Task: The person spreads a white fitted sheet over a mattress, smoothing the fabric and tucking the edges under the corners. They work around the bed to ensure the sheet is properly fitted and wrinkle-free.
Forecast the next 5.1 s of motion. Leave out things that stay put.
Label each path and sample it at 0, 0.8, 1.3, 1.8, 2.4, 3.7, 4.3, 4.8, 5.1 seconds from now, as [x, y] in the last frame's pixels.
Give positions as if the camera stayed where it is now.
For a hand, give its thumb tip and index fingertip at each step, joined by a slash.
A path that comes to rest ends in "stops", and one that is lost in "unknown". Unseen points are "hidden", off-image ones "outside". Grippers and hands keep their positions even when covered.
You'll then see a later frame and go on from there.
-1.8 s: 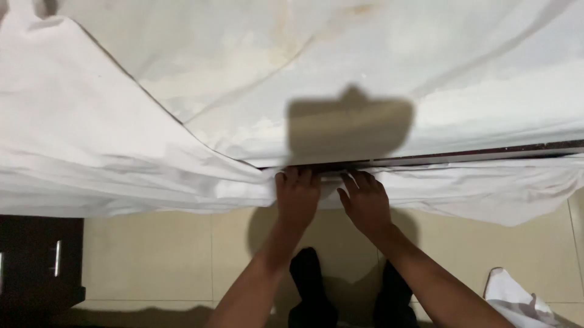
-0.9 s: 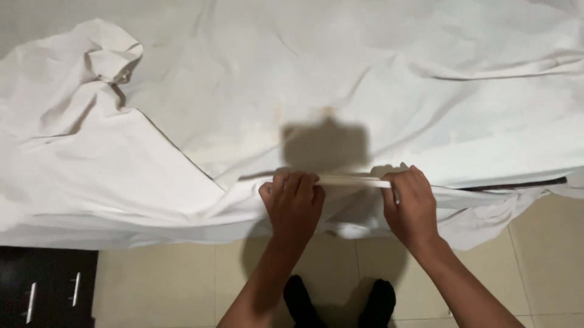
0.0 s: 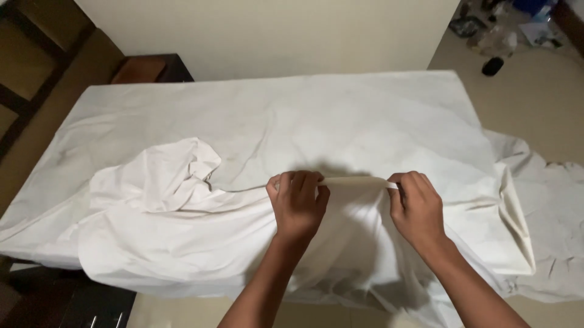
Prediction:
white top bed sheet: [265, 237] [290, 187] [299, 195] [303, 198] [303, 198] [335, 204] [347, 200] [363, 212] [356, 200]
left hand: [320, 183]/[319, 179] [290, 58]/[286, 51] [305, 87]/[304, 82] [320, 118]/[314, 95] [411, 155]/[417, 134] [463, 221]/[474, 204] [499, 177]/[500, 172] [446, 123]/[445, 118] [414, 99]/[413, 96]
right hand: [392, 187]/[393, 183] [366, 51]/[366, 47] [358, 79]/[360, 75] [361, 109]/[368, 92] [456, 162]/[470, 146] [490, 233]/[493, 228] [505, 202]/[511, 193] [551, 159]/[549, 150] [528, 112]/[527, 102]

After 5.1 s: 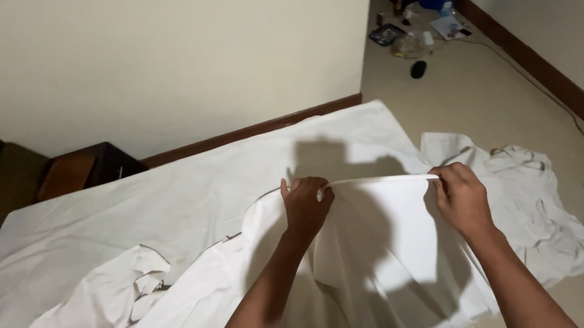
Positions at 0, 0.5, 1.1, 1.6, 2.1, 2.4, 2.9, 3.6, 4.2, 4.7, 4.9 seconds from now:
white top bed sheet: [319, 264] [297, 250] [302, 252] stops
left hand: [328, 191]/[326, 187] [275, 155]/[272, 152] [286, 165]/[276, 149] [292, 173]/[277, 148] [297, 197]/[282, 166] [325, 224]/[313, 187] [463, 290]/[456, 241] outside outside outside outside
right hand: [438, 182]/[434, 172] [379, 124]/[376, 118] [356, 135]/[355, 118] [347, 158]/[349, 128] [351, 186]/[357, 150] [389, 224]/[402, 186] outside outside outside outside outside

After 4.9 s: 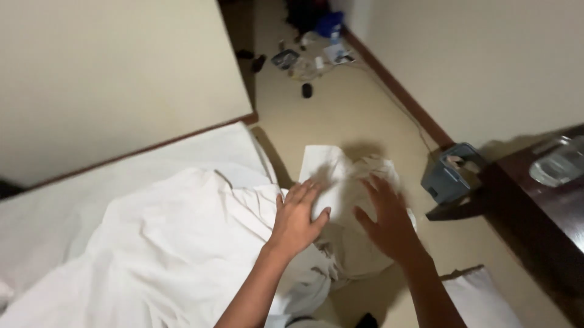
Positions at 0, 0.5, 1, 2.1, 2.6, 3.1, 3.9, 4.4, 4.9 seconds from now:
left hand: [327, 212]/[320, 184] [326, 191]/[310, 170] [291, 141]/[273, 126] [242, 73]/[222, 68] [236, 62]/[217, 59] [197, 52]/[178, 51] [183, 31]/[164, 32] [166, 31]/[148, 34] [124, 46]/[105, 50]
right hand: [355, 209]/[363, 179] [359, 179]/[357, 153] [308, 128]/[303, 108] [254, 54]/[240, 41] [243, 40]/[228, 31] [204, 31]/[191, 23] [177, 11]/[162, 9] [158, 13]/[142, 12] [117, 33]/[99, 34]

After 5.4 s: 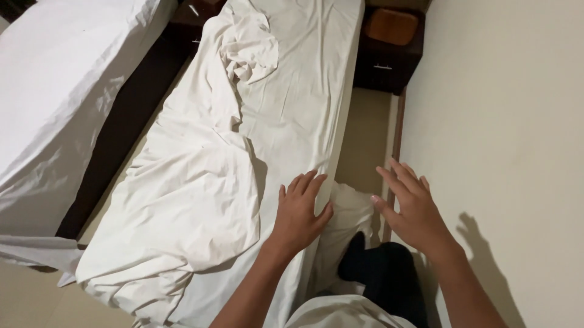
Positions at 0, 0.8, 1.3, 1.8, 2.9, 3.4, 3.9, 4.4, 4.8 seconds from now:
left hand: [330, 205]/[323, 176] [355, 117]/[345, 92] [340, 113]/[328, 90] [310, 130]/[300, 106] [313, 58]/[295, 46] [319, 19]/[299, 8] [320, 14]/[301, 2] outside outside
right hand: [374, 200]/[379, 169] [377, 100]/[377, 75] [355, 99]/[353, 79] [338, 106]/[340, 80] [328, 39]/[319, 22] outside outside outside outside

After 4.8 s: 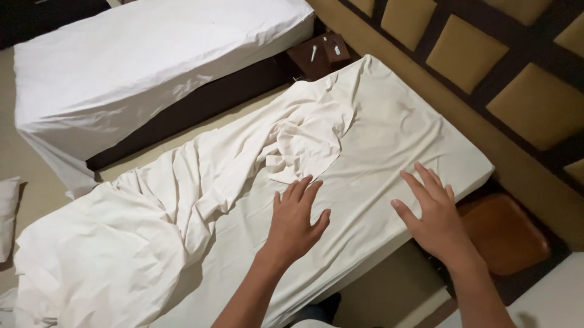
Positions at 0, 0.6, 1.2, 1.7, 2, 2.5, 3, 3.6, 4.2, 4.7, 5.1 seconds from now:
white top bed sheet: [173, 200] [173, 200] [173, 200] [173, 200] [173, 200] [173, 200] [173, 200] [271, 147] [272, 150] [278, 150] [298, 151]
left hand: [327, 213]/[318, 182] [377, 201]/[365, 173] [373, 209]/[364, 189] [360, 215]/[356, 198] [362, 214]/[360, 200] [367, 208]/[361, 193] [349, 170]/[350, 160] [341, 161]/[335, 154] [340, 159]/[335, 154] [346, 161]/[345, 156] [375, 171]/[376, 167]
right hand: [394, 203]/[403, 174] [438, 187]/[440, 160] [402, 199]/[403, 182] [377, 202]/[378, 188] [377, 204]/[379, 190] [375, 196]/[376, 182] [364, 171]/[365, 159] [350, 152]/[349, 141] [343, 138]/[344, 137] [362, 152]/[360, 152] [389, 154]/[386, 154]

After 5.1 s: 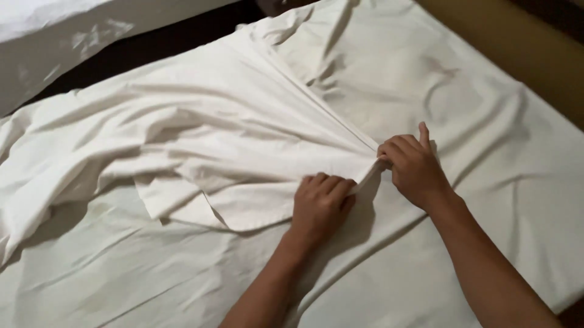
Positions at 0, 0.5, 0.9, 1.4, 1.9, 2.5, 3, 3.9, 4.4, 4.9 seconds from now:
white top bed sheet: [182, 137] [240, 146] [236, 142] [190, 152] [190, 151] [198, 158] stops
left hand: [350, 195]/[352, 186] [443, 223]/[441, 224] [417, 236]/[414, 211] [329, 223]/[319, 200] [313, 213]/[305, 190] [314, 213]/[305, 192] stops
right hand: [390, 157]/[384, 157] [460, 171]/[456, 171] [449, 182]/[448, 179] [353, 172]/[350, 165] [314, 193]/[307, 171] [318, 195]/[311, 171] [320, 194]/[315, 171] [322, 196]/[316, 173] [323, 197]/[317, 173] [324, 195]/[320, 166]

